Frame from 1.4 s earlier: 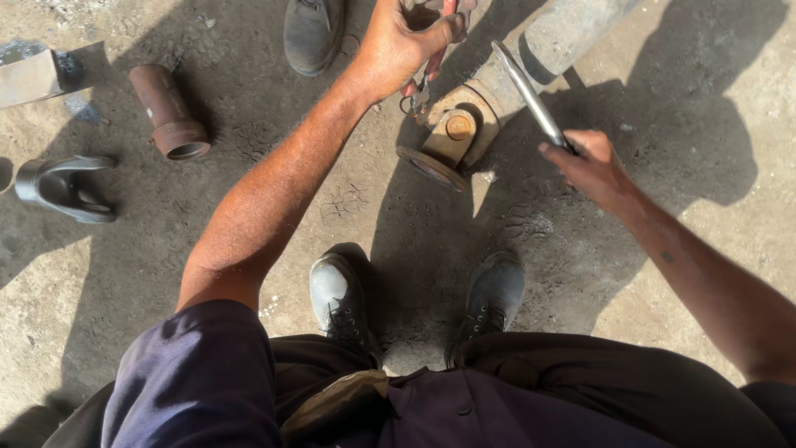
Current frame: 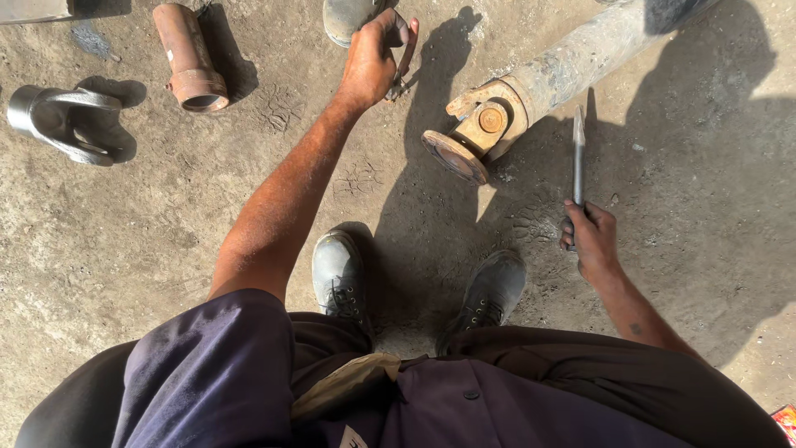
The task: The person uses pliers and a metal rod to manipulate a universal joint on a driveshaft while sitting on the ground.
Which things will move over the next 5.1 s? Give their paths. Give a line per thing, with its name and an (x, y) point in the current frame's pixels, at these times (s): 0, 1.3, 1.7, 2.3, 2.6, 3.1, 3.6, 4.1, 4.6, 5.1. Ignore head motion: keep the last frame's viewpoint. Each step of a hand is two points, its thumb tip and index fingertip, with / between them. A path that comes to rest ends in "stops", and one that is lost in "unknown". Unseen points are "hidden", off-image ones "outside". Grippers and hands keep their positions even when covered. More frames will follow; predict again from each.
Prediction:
red-handled pliers: (403, 60) (385, 62) (384, 81) (344, 164) (333, 167) stops
flat-tipped metal rod: (578, 174) (417, 172) (419, 196) (553, 267) (549, 292) stops
driveshaft with rusty universal joint: (529, 95) (529, 95) (529, 95) (529, 95) (534, 106) (526, 105) (518, 104) (523, 123) (549, 152) (557, 162)
rusty orange snap ring: (392, 92) (371, 115) (365, 120) stops
left hand: (386, 44)/(402, 42) (348, 35)/(382, 1) (375, 46)/(403, 34) (390, 110)/(396, 79) (487, 171)/(488, 126) (478, 150)/(485, 134) (476, 148)/(476, 133) (447, 152)/(463, 135) (477, 224)/(494, 205) (478, 203)/(458, 190)
right hand: (566, 205)/(563, 215) (427, 197)/(436, 214) (437, 224)/(448, 237) (580, 288)/(584, 301) (592, 190)/(591, 190) (572, 107)/(576, 128) (559, 105)/(562, 121) (570, 141)/(534, 76) (588, 157)/(555, 129) (594, 173)/(562, 139)

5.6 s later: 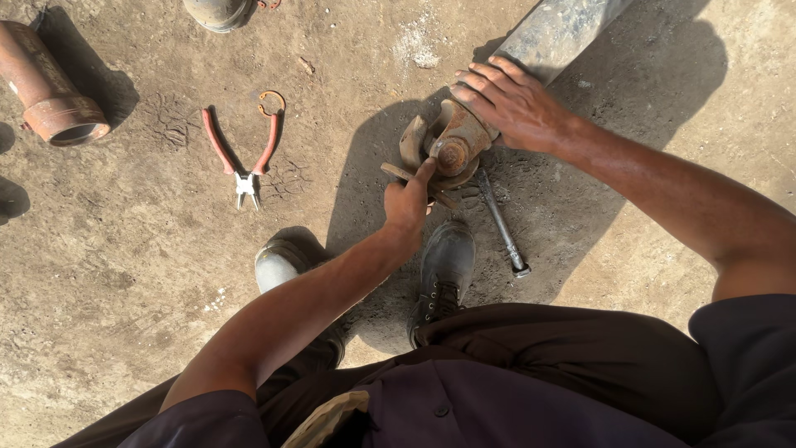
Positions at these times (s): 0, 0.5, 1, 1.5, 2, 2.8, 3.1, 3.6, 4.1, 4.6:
red-handled pliers: (245, 164) (245, 164) (245, 164) (245, 164) (264, 140) (264, 61) outside (414, 27) (415, 43) (423, 35)
driveshaft with rusty universal joint: (483, 109) (475, 117) (437, 59) (412, 42) (413, 75) stops
left hand: (430, 163)/(427, 180) (427, 172)/(426, 179) (378, 111)/(383, 126) (256, 128)/(195, 111) (273, 147)/(199, 104) (272, 52)/(208, 10) (375, 15)/outside (408, 41)/(389, 39) (402, 63)/(389, 55) (411, 55)/(392, 33)
right hand: (504, 120)/(457, 85) (496, 136)/(454, 89) (448, 59)/(413, 19) (448, 76)/(406, 11) (456, 88)/(451, 29) (392, 75)/(394, 57) (367, 2)/outside outside/(423, 5) (416, 17)/(408, 21) (423, 13)/(421, 17)

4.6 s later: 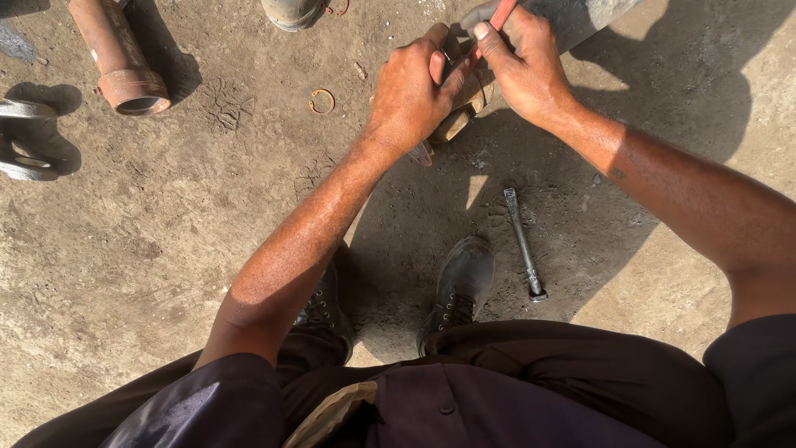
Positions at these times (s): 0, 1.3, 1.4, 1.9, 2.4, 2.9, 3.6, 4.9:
red-handled pliers: (475, 50) (494, 40) (497, 34) (493, 53) (479, 66) (461, 79) (466, 96) (516, 69)
left hand: (465, 66)/(450, 43) (491, 61)/(485, 14) (490, 70)/(489, 4) (493, 79)/(480, 26) (483, 82)/(478, 53) (470, 90)/(468, 69) (439, 112)/(440, 13) (506, 95)/(509, 51)
right hand: (482, 30)/(479, 33) (471, 49)/(507, 8) (473, 42)/(506, 8) (462, 60)/(507, 15) (445, 75)/(495, 24) (444, 104)/(474, 39) (447, 90)/(482, 65) (443, 115)/(462, 86)

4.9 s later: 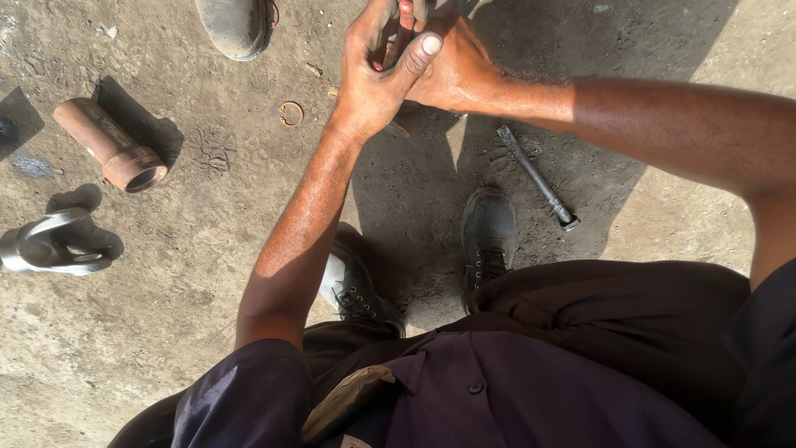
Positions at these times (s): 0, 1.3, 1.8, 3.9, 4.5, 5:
red-handled pliers: (403, 27) (384, 24) (372, 20) outside outside outside
flat-tipped metal rod: (537, 177) (537, 177) (536, 186) hidden outside (439, 15)
left hand: (435, 49)/(425, 1) (434, 13)/(413, 30) (416, 3)/(406, 30) outside outside outside
right hand: (397, 90)/(405, 53) (513, 40)/(506, 50) (533, 212)/(553, 192) unknown

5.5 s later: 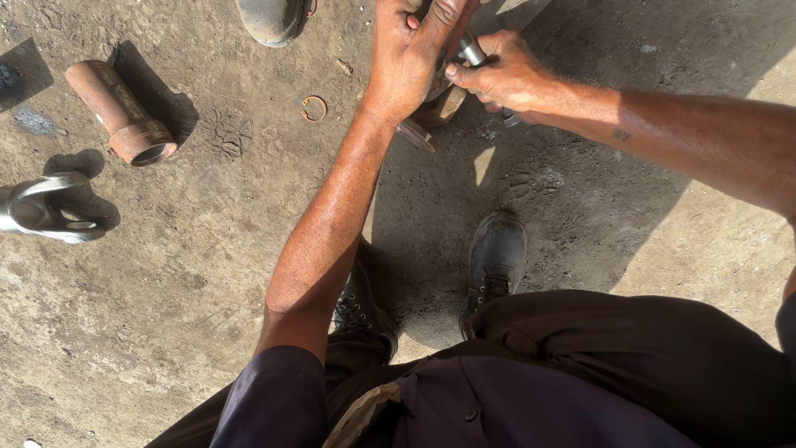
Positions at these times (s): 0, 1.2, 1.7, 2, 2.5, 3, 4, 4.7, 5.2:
red-handled pliers: (419, 22) (430, 37) (445, 44) (451, 50) (448, 39) (432, 54) (446, 45) (432, 37) (435, 52)
flat-tipped metal rod: (474, 56) (502, 97) (499, 97) (487, 105) (485, 103) (482, 106) (508, 99) (515, 122) (481, 136)
left hand: outside (474, 22)/(464, 25) (495, 19)/(471, 38) (501, 19)/(468, 52) (504, 15)/(469, 47) (485, 32)/(458, 61) (481, 48)/(474, 56) (458, 36)/(463, 35) (476, 46)/(471, 40)
right hand: (453, 72)/(464, 78) (490, 128)/(479, 144) (495, 117)/(484, 138) (486, 127)/(478, 146) (484, 130)/(478, 149) (483, 131)/(476, 147) (504, 135)/(503, 110) (508, 167)/(514, 130) (492, 169)/(493, 134)

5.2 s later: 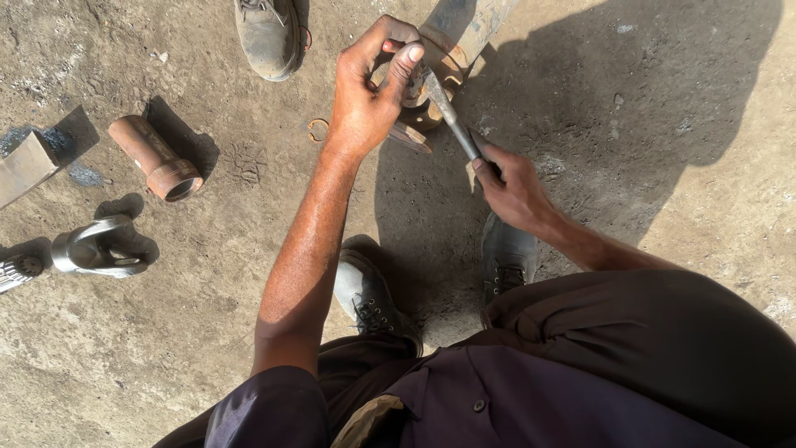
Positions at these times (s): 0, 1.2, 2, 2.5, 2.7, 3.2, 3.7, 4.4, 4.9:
red-handled pliers: (386, 60) (412, 62) (391, 75) (369, 77) (367, 77) (365, 95) (378, 107) (387, 108) (378, 72)
flat-tipped metal rod: (460, 132) (485, 115) (450, 15) (458, 7) (461, 4) outside (458, 13) (444, 33) hidden
left hand: (422, 47)/(419, 42) (416, 20)/(436, 32) (379, 29)/(401, 41) (397, 29)/(418, 49) (392, 29)/(415, 47) (387, 50)/(409, 57) (410, 68)/(426, 79) (421, 69)/(431, 81) (405, 25)/(426, 36)
right hand: (475, 163)/(472, 129) (521, 173)/(505, 119) outside unknown

